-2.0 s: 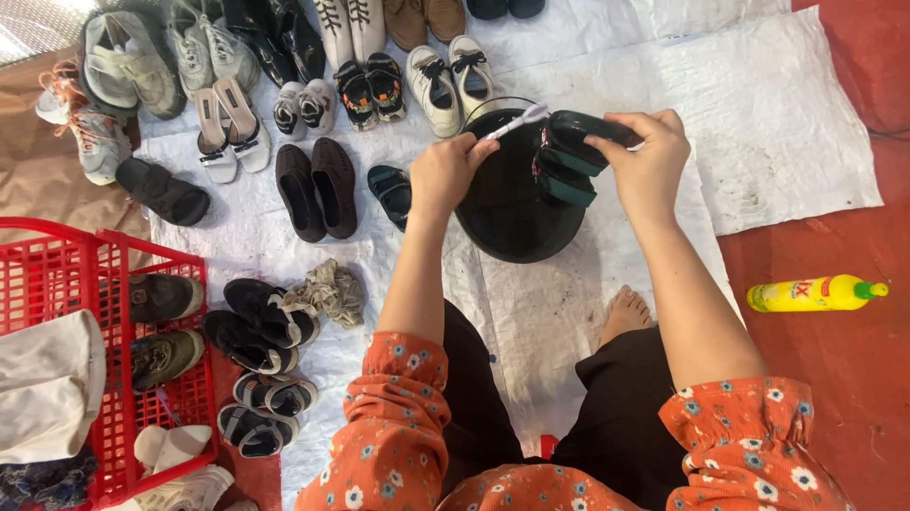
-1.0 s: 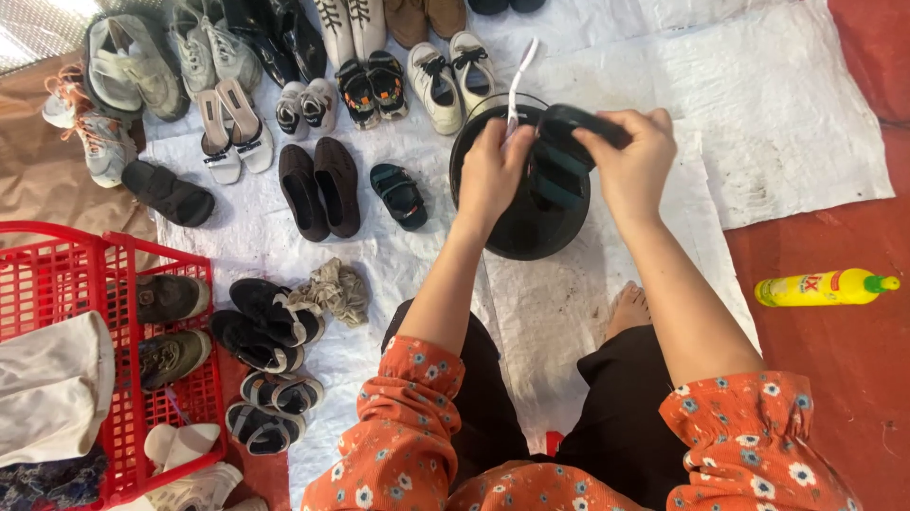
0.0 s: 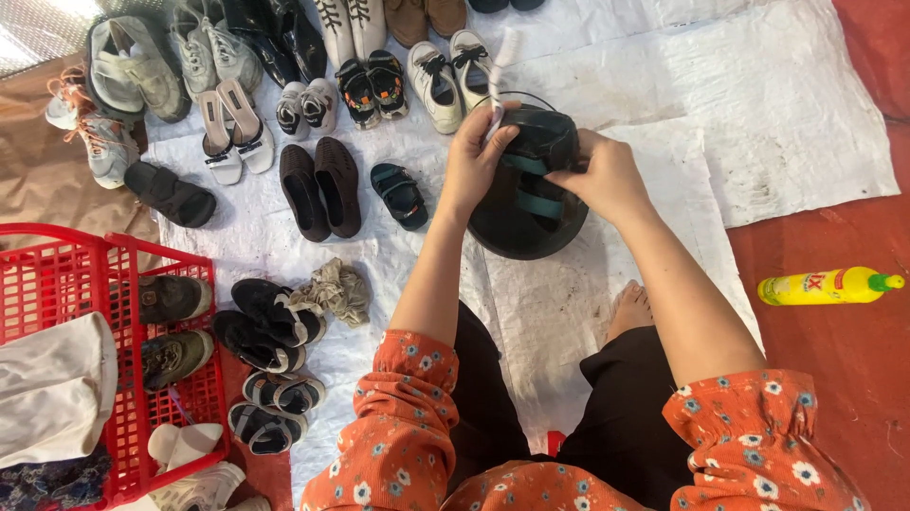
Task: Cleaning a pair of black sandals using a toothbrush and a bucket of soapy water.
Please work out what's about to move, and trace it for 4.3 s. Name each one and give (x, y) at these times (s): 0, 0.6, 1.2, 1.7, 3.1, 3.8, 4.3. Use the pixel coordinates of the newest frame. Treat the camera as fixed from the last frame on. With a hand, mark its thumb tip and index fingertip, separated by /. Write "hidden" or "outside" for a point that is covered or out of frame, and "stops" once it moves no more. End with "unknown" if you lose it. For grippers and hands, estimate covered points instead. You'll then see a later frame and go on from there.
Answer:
black and dark green child's sandal: (540, 162) (573, 135) (564, 148) (585, 132) (602, 139) (588, 140) (592, 138)
white and lilac toothbrush: (496, 94) (497, 95) (519, 125) (526, 112) (523, 227) (517, 129) (513, 122)
left hand: (519, 122)/(515, 105) (487, 120)/(484, 138) (503, 132)/(491, 132) (503, 127)/(498, 130) (510, 219)/(504, 222) (504, 129)/(493, 139) (501, 126)/(486, 136)
right hand: (544, 174)/(555, 149) (569, 147)/(597, 135) (563, 150)/(576, 127) (587, 136)/(599, 112) (600, 112)/(612, 110) (589, 124)/(605, 115) (594, 123)/(615, 108)

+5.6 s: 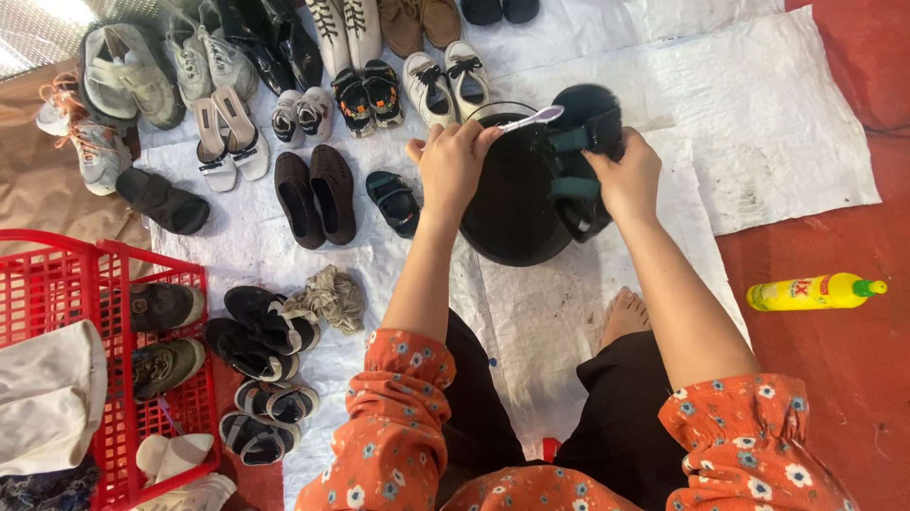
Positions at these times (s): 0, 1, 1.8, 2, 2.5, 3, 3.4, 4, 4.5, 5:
black and dark green child's sandal: (584, 159) (572, 174) (586, 162) (582, 161) (579, 160) (569, 159) (590, 150) (606, 145) (597, 130) (568, 145)
white and lilac toothbrush: (513, 125) (521, 129) (509, 134) (516, 128) (518, 127) (490, 106) (514, 222) (502, 167) (520, 124) (520, 105)
left hand: (497, 131)/(479, 143) (509, 139)/(481, 151) (499, 137)/(478, 164) (507, 132)/(489, 156) (511, 136)/(488, 150) (483, 123)/(461, 137) (491, 211)/(486, 218) (495, 186)/(489, 193) (534, 167)/(530, 165) (519, 153)/(519, 145)
right hand: (586, 145)/(605, 139) (568, 163)/(591, 161) (594, 138)/(593, 146) (584, 135)/(586, 145) (580, 131)/(581, 145) (589, 143)/(585, 140) (600, 127)/(613, 131) (619, 128)/(635, 139) (596, 127)/(619, 123) (593, 140)/(584, 127)

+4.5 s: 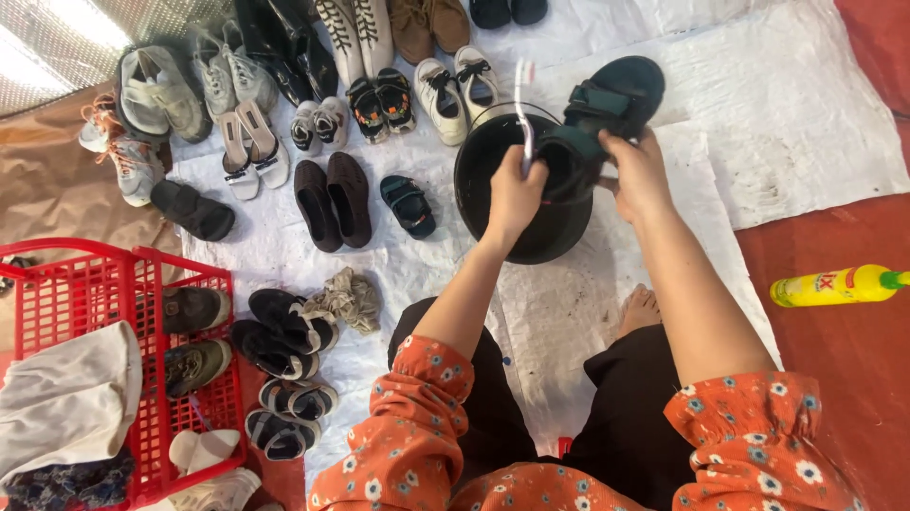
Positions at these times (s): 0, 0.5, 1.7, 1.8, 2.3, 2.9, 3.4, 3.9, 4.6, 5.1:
black and dark green child's sandal: (600, 125) (570, 141) (583, 154) (586, 150) (588, 146) (599, 135) (597, 131) (595, 135) (584, 148) (583, 142)
white and lilac toothbrush: (523, 122) (521, 103) (531, 124) (532, 137) (536, 155) (543, 145) (525, 142) (535, 146) (499, 128) (527, 113)
left hand: (538, 164)/(535, 163) (522, 151)/(522, 143) (508, 144)/(493, 146) (517, 151)/(501, 153) (520, 159)/(504, 161) (526, 153)/(513, 150) (506, 144)/(499, 137) (517, 149)/(510, 146) (497, 132)/(488, 147) (542, 156)/(530, 159)
right hand: (597, 122)/(622, 117) (594, 135)/(586, 122) (582, 176)/(563, 119) (587, 169)/(571, 116) (598, 173)/(573, 113) (654, 118)/(620, 106) (704, 96)/(624, 106) (698, 95)/(623, 117) (669, 103)/(612, 120) (643, 103)/(605, 114)

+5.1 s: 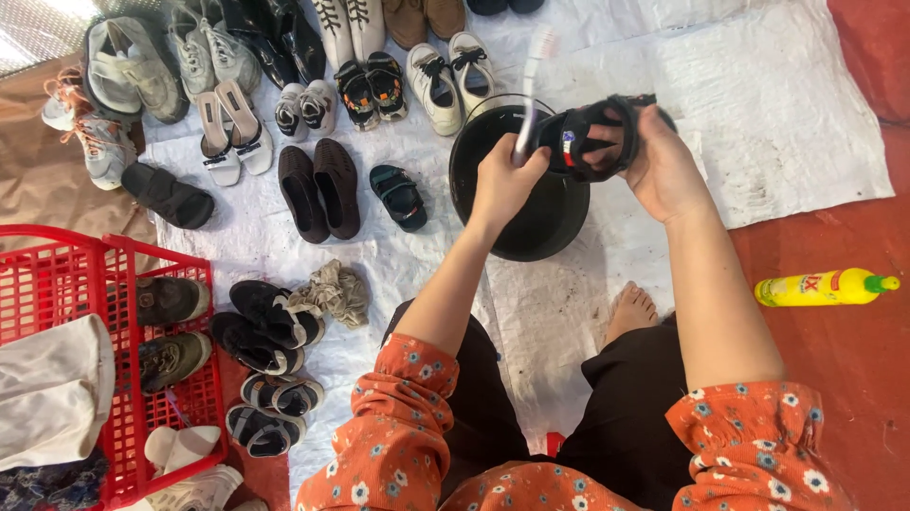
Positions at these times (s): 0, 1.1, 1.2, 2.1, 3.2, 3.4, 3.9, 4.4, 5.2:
black and dark green child's sandal: (586, 141) (612, 112) (636, 107) (613, 124) (612, 77) (607, 79) (616, 70) (610, 73) (597, 80)
white and lilac toothbrush: (529, 108) (539, 111) (524, 133) (551, 154) (512, 122) (495, 112) (527, 164) (529, 183) (537, 198)
left hand: (543, 153)/(531, 156) (547, 143)/(537, 130) (530, 156)/(525, 161) (539, 160)/(521, 161) (504, 146)/(490, 175) (487, 139)/(476, 174) (528, 184)/(535, 202) (537, 202)/(537, 225) (546, 237)/(542, 245)
right hand: (651, 103)/(610, 112) (687, 109)/(616, 104) (707, 111)/(638, 111) (741, 104)/(617, 97) (561, 152)/(562, 125) (549, 159)/(559, 129) (558, 144)/(569, 116) (561, 142)/(566, 117) (622, 120)/(580, 114)

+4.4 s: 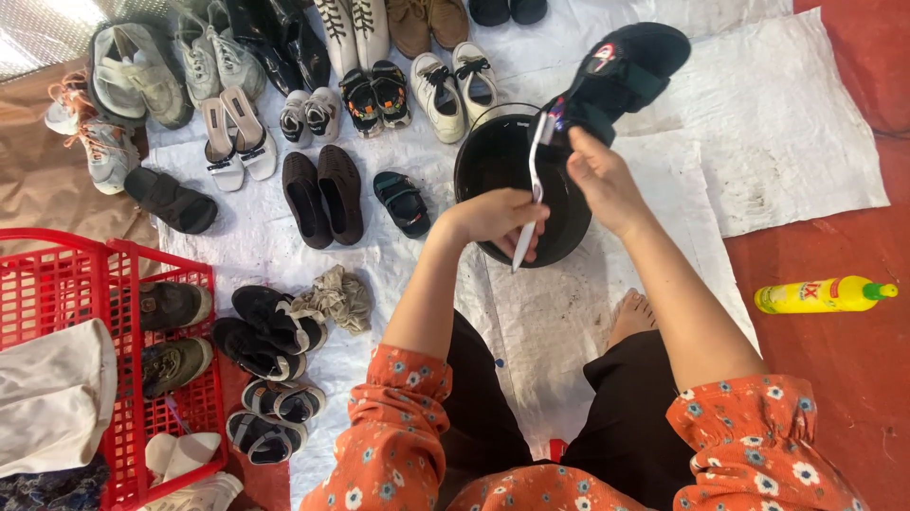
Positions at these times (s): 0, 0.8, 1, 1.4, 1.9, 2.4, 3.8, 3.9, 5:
black and dark green child's sandal: (617, 82) (603, 90) (601, 89) (578, 114) (588, 101) (610, 145) (600, 158) (594, 164) (561, 161)
white and lilac toothbrush: (536, 190) (543, 204) (499, 132) (523, 151) (506, 112) (525, 131) (517, 201) (511, 191) (531, 147)
left hand: (545, 209)/(543, 232) (553, 243)/(548, 251) (511, 157)/(520, 157) (544, 138)/(537, 143) (548, 161)/(533, 126) (555, 200)/(543, 134) (498, 214)/(496, 215) (492, 211)/(489, 208) (519, 169)/(516, 176)
right hand: (570, 150)/(572, 126) (628, 129)/(586, 122) (648, 129)/(591, 138) (660, 120)/(596, 143) (643, 114)/(659, 92) (633, 159)/(679, 118) (574, 176)/(597, 170) (577, 174)/(595, 163) (553, 172)/(564, 152)

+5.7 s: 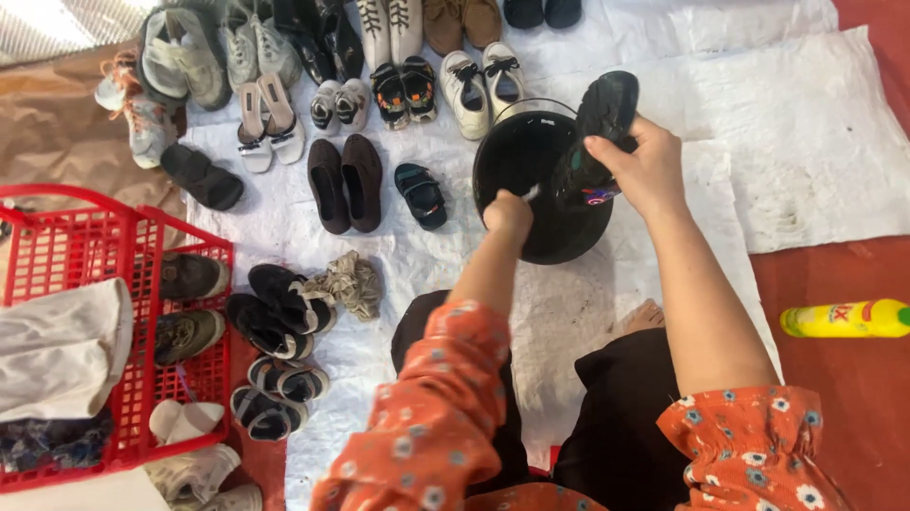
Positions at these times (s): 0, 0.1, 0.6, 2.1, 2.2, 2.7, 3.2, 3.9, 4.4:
black and dark green child's sandal: (594, 139) (594, 150) (624, 143) (602, 135) (603, 130) (602, 130) (622, 124) (614, 128) (615, 129)
white and lilac toothbrush: (525, 197) (543, 227) (522, 137) (550, 126) (549, 120) (534, 139) (522, 154) (570, 130) (547, 126)
left hand: (514, 218)/(509, 213) (523, 234)/(524, 230) (507, 167)/(507, 170) (538, 143)/(524, 163) (536, 137)/(524, 160) (519, 206)/(517, 204) (496, 166)/(497, 165) (551, 141)/(553, 158) (534, 138)/(526, 155)
right hand: (583, 137)/(594, 136) (587, 139)/(600, 144) (600, 162)/(625, 143) (617, 137)/(630, 115) (614, 137)/(628, 114) (600, 144)/(621, 119) (621, 138)/(643, 119) stops

